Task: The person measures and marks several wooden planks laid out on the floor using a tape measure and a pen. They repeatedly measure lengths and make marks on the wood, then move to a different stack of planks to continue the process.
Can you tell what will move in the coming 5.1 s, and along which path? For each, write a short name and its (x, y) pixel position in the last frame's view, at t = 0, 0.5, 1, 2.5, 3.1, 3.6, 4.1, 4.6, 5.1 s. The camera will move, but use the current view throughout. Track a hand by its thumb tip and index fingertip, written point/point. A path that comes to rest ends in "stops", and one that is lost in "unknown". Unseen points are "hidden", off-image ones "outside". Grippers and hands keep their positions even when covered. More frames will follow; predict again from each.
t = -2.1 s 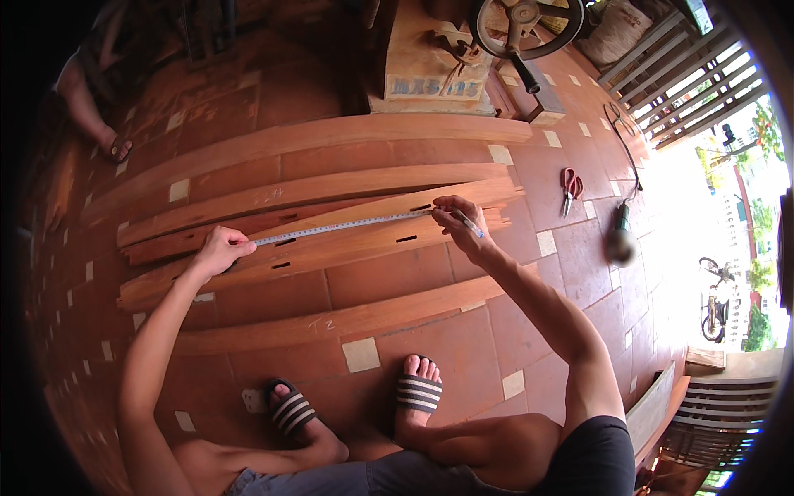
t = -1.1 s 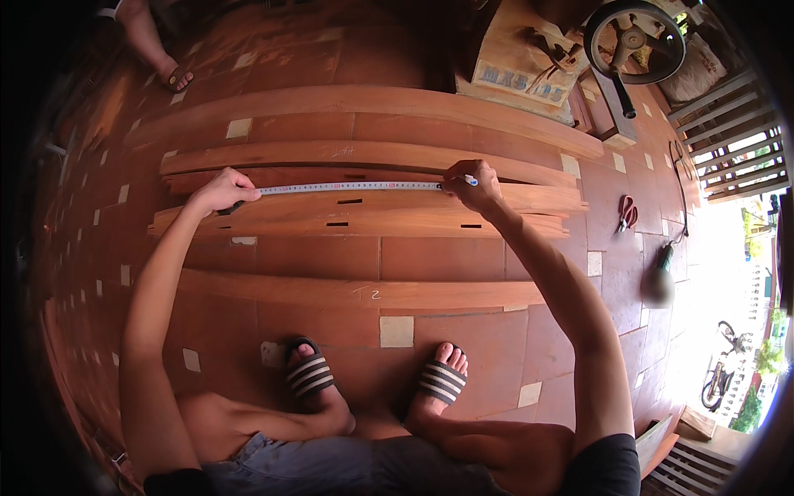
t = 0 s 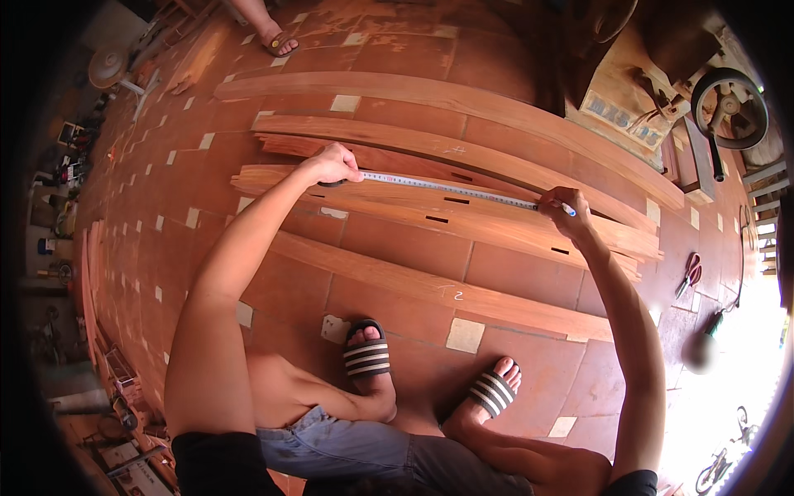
red and black tape measure: (333, 181) (332, 187) (329, 191) (370, 182) (362, 183) (378, 162) (230, 359) outside outside
white and blue pen: (566, 208) (564, 208) (563, 211) (590, 229) (580, 222) (587, 222) (595, 371) hidden (45, 230)
left hand: (358, 179)/(349, 176) (358, 184)/(346, 181) (358, 185)/(346, 181) (399, 188)/(393, 188) (395, 188)/(390, 188) (404, 159)/(398, 165) (223, 400)/(217, 396) (165, 493)/outside outside
right hand: (541, 207)/(542, 204) (541, 206)/(542, 202) (539, 207)/(541, 203) (558, 209)/(560, 209) (551, 205)/(553, 207) (558, 190)/(553, 194) (583, 361)/(578, 361) unknown

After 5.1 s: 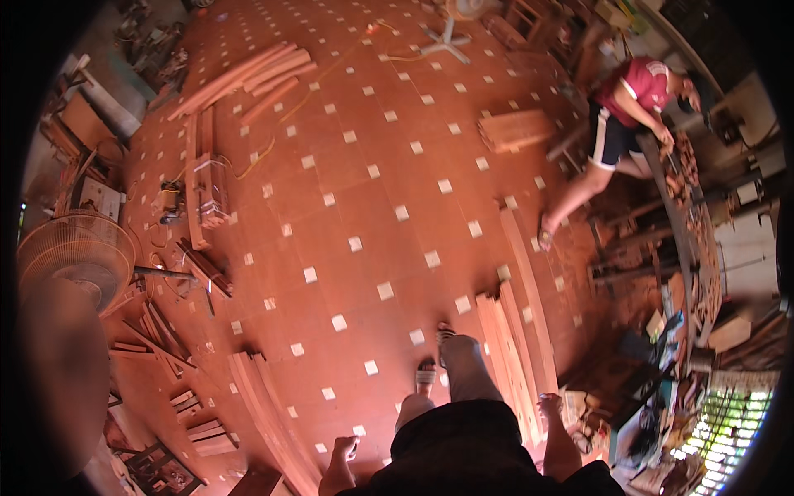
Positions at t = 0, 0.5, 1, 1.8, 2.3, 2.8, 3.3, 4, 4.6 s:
red and black tape measure: (351, 451) (290, 343) (269, 174) (280, 47) outside outside outside outside outside
white and blue pen: (494, 352) (436, 171) hidden hidden hidden outside outside outside outside
left hand: (359, 440)/(354, 441) (293, 327)/(292, 332) (285, 184)/(281, 189) (294, 43)/(293, 45) outside outside outside outside outside
right hand: (540, 400)/(540, 400) (432, 157)/(437, 157) (397, 75)/(396, 75) (387, 8)/(389, 9) outside outside outside outside outside

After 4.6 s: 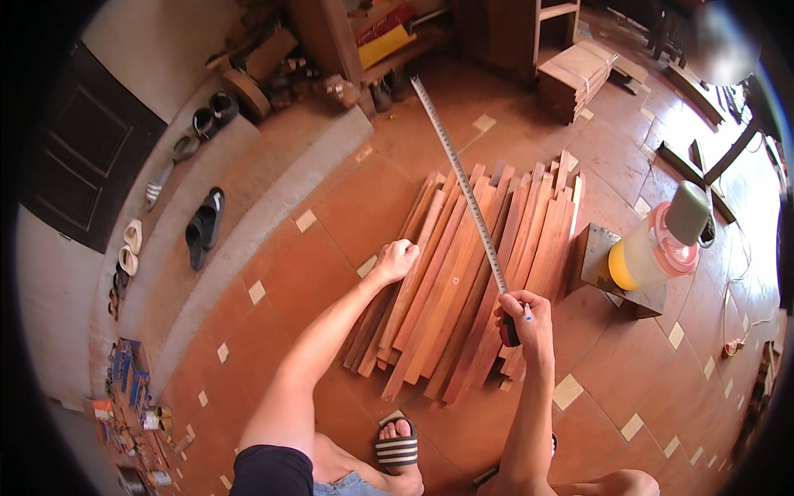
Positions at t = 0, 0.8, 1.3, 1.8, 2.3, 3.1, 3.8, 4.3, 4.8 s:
red and black tape measure: (509, 331) (478, 346) (476, 350) (467, 342) (473, 342) (489, 335) (467, 327) (505, 417) hidden
white and blue pen: (527, 312) (485, 323) (480, 325) (471, 320) (478, 318) (505, 314) (475, 310) (528, 374) hidden
short narrow wooden slat: (404, 263) (378, 223) (383, 228) (388, 233) (398, 234) (401, 271) (401, 271) hidden hidden
left hand: (413, 244)/(406, 251) (353, 191)/(369, 188) (355, 188)/(374, 191) (367, 191)/(380, 194) (377, 191)/(390, 194) (419, 247)/(407, 235) (401, 231)/(400, 230) (315, 316)/(315, 320) outside
right hand: (504, 294)/(500, 304) (467, 321)/(470, 329) (463, 320)/(467, 326) (458, 312)/(455, 314) (464, 314)/(460, 321) (488, 298)/(482, 311) (460, 288)/(455, 299) (525, 359)/(500, 396) unknown

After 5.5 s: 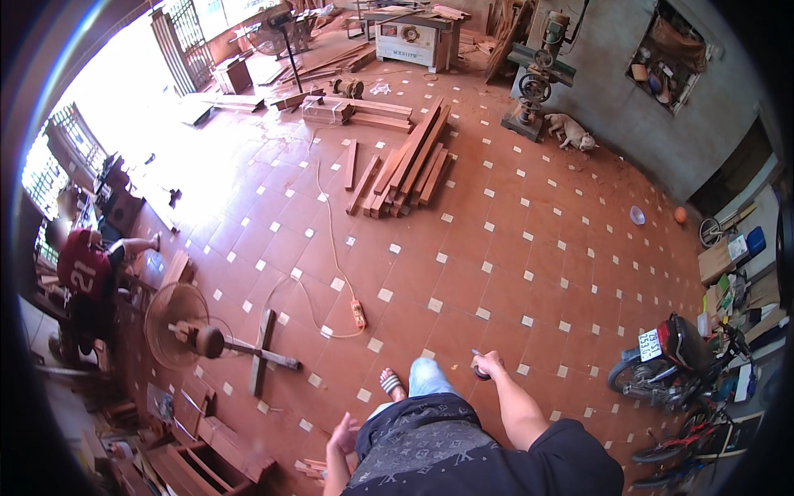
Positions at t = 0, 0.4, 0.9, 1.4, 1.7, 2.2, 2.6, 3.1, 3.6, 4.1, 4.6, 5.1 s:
red and black tape measure: (481, 371) (444, 286) (314, 174) (268, 151) (238, 168) (227, 181) (201, 153) (188, 135) (180, 123) hidden hidden hidden
white and blue pen: (476, 353) (406, 270) (316, 160) (370, 175) (365, 169) (301, 131) (268, 113) (242, 99) hidden hidden hidden hidden
left hand: (348, 413)/(360, 419) (317, 254)/(323, 260) (308, 167)/(325, 168) (274, 145)/(276, 149) (241, 162)/(241, 167) (228, 179)/(230, 179) (204, 150)/(205, 151) (191, 133)/(191, 133) (183, 120)/(182, 122) (180, 109)/(180, 114) (170, 114)/(171, 114) (160, 124)/(162, 123)
right hand: (478, 358)/(487, 363) (438, 268)/(443, 279) (310, 152)/(315, 159) (370, 174)/(368, 180) (359, 163)/(361, 178) (289, 89)/(291, 93) (266, 107)/(266, 107) (241, 100)/(241, 102) (203, 101)/(208, 101) (200, 101)/(204, 100) (184, 103)/(187, 103) (156, 115)/(157, 116)

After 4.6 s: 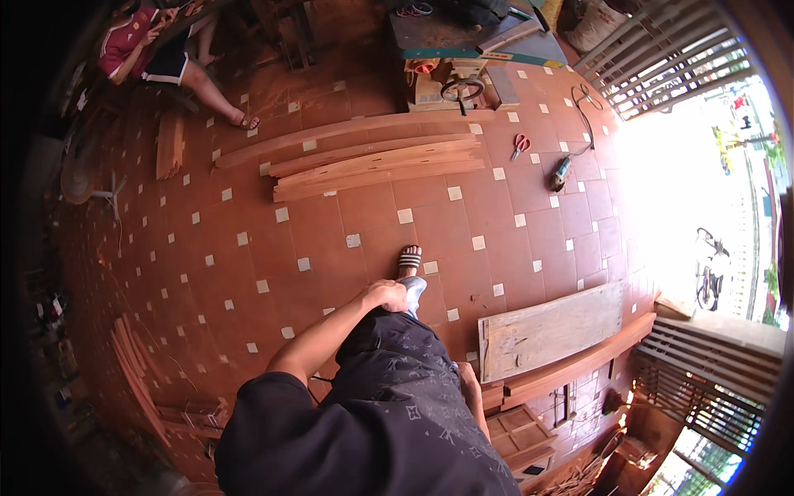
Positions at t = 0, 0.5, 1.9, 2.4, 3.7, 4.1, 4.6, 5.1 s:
white and blue pen: hidden hidden (483, 141) (489, 158) (588, 278) (583, 303) (575, 329) (565, 334)
long wooden plank marked T2: (378, 179) (378, 179) (378, 179) (390, 172) (520, 264) (565, 324) (593, 357) (576, 354)
left hand: (403, 306)/(390, 308) (464, 246)/(456, 253) (527, 185)/(530, 191) (525, 189)/(529, 194) (578, 290)/(574, 287) (604, 349)/(600, 346) (635, 387)/(636, 389) (615, 410)/(617, 407)
right hand: (446, 366)/(451, 368) (556, 254)/(556, 255) (479, 143)/(482, 142) (485, 163)/(485, 166) (585, 290)/(585, 288) (592, 320)/(588, 313) (573, 329)/(565, 339) (567, 336)/(561, 337)

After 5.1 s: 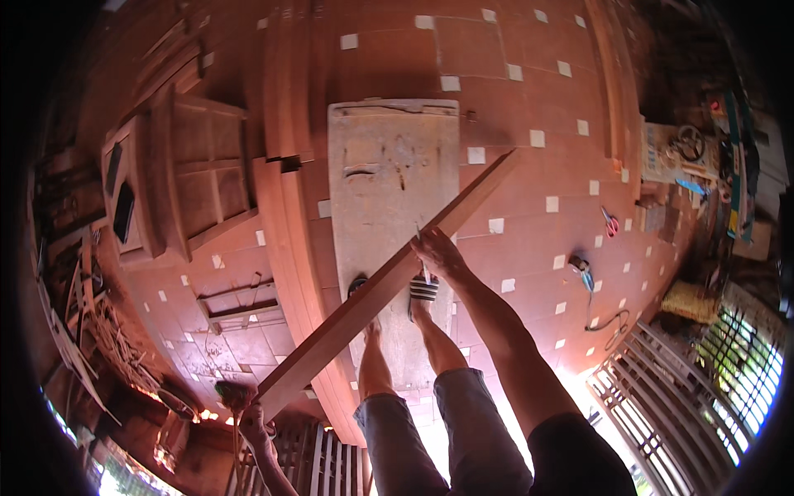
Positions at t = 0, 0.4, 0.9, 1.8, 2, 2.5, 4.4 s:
red and black tape measure: hidden (259, 326) (302, 186) (324, 239) (347, 215) (379, 206) (495, 183)
white and blue pen: (422, 252) (457, 255) (468, 204) (425, 172) (441, 184) (435, 198) (483, 170)
long wooden plank marked T2: (391, 275) (431, 260) (425, 174) (394, 153) (396, 150) (395, 153) (425, 188)
left hand: (256, 406)/(260, 410) (248, 299)/(254, 297) (300, 165)/(303, 167) (335, 234)/(338, 234) (359, 212)/(364, 207) (384, 195)/(381, 189) unknown
right hand: (417, 256)/(416, 244) (456, 255)/(458, 249) (460, 212)/(467, 199) (420, 171)/(428, 156) (437, 184)/(445, 169) (428, 197)/(436, 182) (484, 175)/(485, 176)

